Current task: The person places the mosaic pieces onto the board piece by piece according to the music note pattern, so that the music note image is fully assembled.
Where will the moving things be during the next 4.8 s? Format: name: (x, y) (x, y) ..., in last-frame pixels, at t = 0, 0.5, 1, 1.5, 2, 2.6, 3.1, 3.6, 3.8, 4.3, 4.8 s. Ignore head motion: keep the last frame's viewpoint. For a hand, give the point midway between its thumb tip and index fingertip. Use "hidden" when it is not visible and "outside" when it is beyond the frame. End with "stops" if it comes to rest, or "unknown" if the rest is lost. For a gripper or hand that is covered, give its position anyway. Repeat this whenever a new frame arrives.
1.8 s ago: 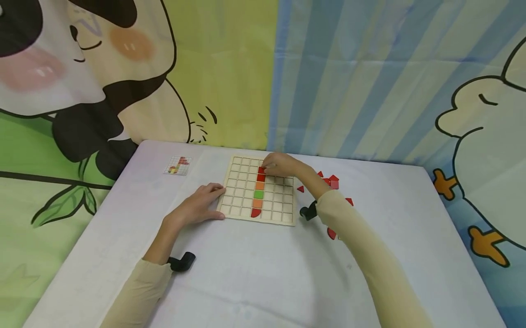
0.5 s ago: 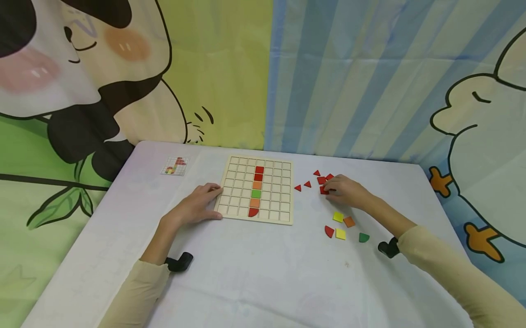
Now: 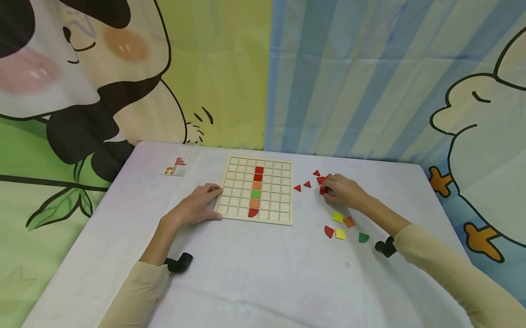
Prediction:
red square tile: (324, 190) (303, 172) (269, 162) (260, 163) stops
right hand: (321, 194) (300, 176) (267, 164) (256, 164) (255, 165) (261, 161) (320, 169) (331, 190) (319, 195) (304, 188) (304, 189)

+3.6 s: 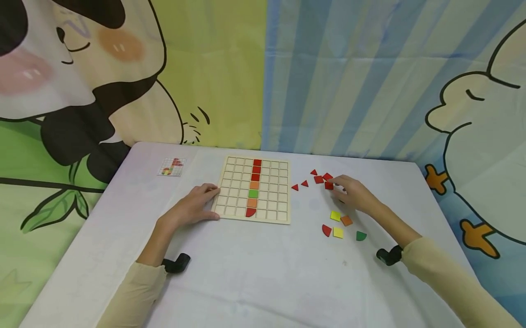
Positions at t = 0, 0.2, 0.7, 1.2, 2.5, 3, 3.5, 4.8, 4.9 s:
red triangle tile: (305, 183) (305, 183) (305, 183) (305, 183) (305, 175) (272, 163) (265, 163) stops
right hand: (328, 189) (317, 194) (301, 187) (301, 188) (301, 176) (269, 161) (262, 163) stops

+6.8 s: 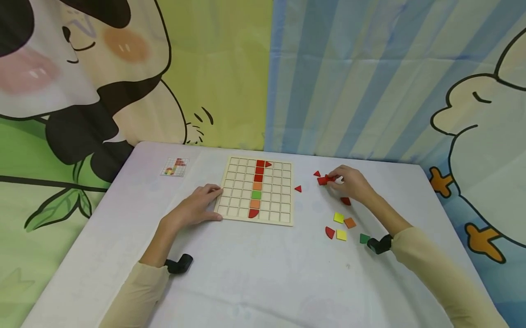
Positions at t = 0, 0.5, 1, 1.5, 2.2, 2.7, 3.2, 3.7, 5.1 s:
red square tile: (332, 179) (275, 170) (268, 171) stops
red triangle tile: (298, 189) (298, 189) (298, 189) (298, 189) (298, 189) (298, 189) (298, 189) (302, 189) (277, 171)
right hand: (326, 183) (273, 173) (264, 173) (265, 174) (307, 178) (310, 201) (297, 193) (297, 194) (272, 173)

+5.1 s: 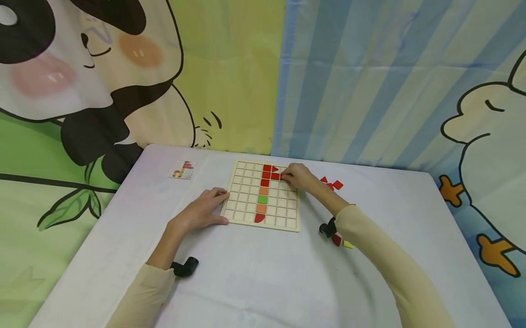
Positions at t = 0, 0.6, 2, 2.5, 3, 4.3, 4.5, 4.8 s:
red square tile: (338, 185) (338, 185) (338, 185) (332, 175) (279, 183) (273, 183) stops
right hand: (279, 177) (283, 175) (337, 183) (329, 179) (277, 184) (273, 189) (283, 193) (308, 196)

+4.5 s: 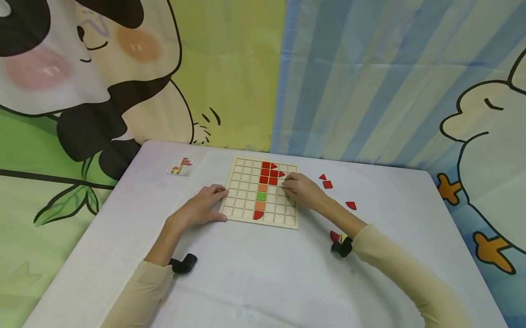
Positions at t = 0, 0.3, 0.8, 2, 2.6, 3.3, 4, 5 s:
red square tile: (327, 184) (327, 184) (327, 184) (314, 184) (285, 183) stops
right hand: (281, 190) (307, 193) (320, 195) (312, 187) (281, 185) (278, 184) (280, 186) (316, 173)

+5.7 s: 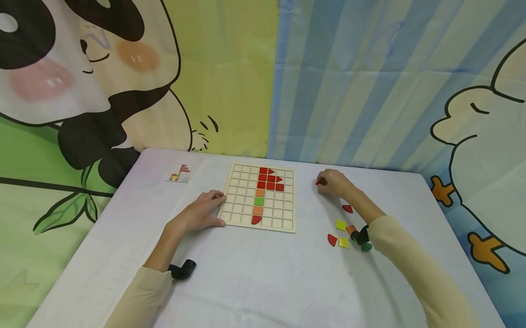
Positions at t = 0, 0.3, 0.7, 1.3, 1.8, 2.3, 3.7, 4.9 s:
red triangle tile: (320, 182) (314, 181) (291, 187) stops
yellow square tile: (341, 225) (341, 225) (341, 225) (341, 225) (341, 225) (341, 225) (341, 225) (265, 212)
right hand: (316, 187) (310, 185) (288, 191) (284, 190) (285, 191) (308, 195) (344, 225) (262, 216)

